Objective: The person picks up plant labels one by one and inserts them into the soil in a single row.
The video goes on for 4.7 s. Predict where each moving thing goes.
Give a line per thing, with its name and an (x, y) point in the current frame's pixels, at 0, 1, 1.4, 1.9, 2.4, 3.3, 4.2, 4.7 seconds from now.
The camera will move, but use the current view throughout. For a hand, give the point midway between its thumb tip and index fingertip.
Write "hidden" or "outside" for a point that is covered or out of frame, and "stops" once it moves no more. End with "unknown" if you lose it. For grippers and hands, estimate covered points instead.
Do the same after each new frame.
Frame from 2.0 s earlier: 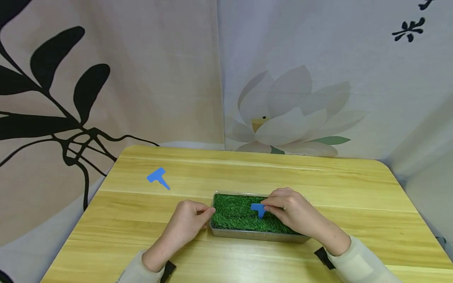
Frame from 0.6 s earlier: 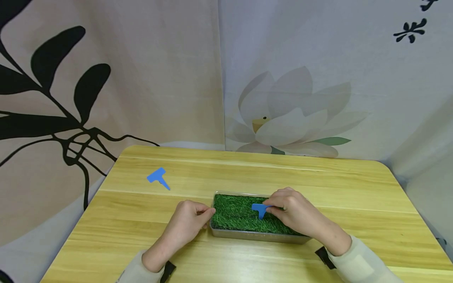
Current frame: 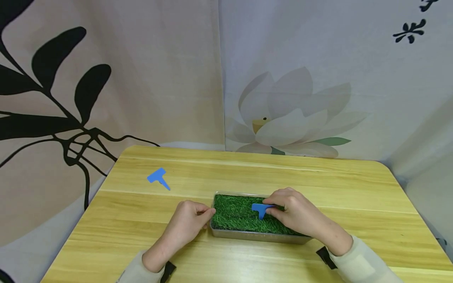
left hand: (212, 217) (212, 216) (212, 216) (213, 215) (212, 216) (211, 217) (204, 205) (190, 188)
right hand: (261, 208) (302, 189) (314, 203) (313, 215) (309, 218) stops

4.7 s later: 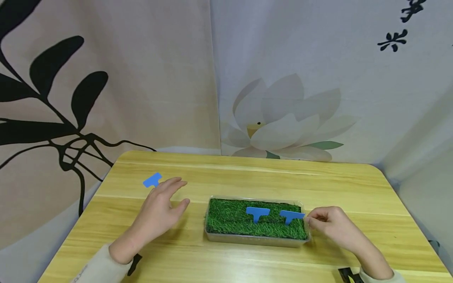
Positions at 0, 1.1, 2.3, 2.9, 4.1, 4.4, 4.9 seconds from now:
blue T-shaped plant label: (154, 182) (154, 182) (155, 182) (155, 181) (152, 179) (153, 177) (154, 170)
left hand: (185, 192) (162, 172) (154, 181) (153, 182) (148, 172) (147, 170) (147, 166)

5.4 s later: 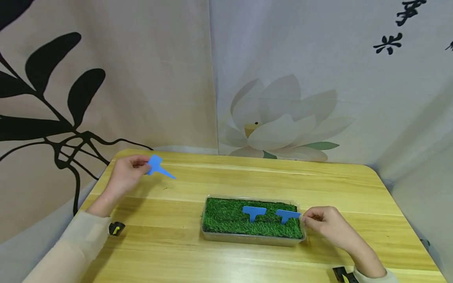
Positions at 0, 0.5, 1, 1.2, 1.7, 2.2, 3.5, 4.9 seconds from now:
blue T-shaped plant label: (156, 167) (162, 167) (170, 169) (174, 170) (184, 175) (189, 178) (207, 192) (216, 207)
left hand: (148, 163) (154, 164) (162, 165) (165, 167) (176, 171) (182, 174) (200, 188) (212, 202)

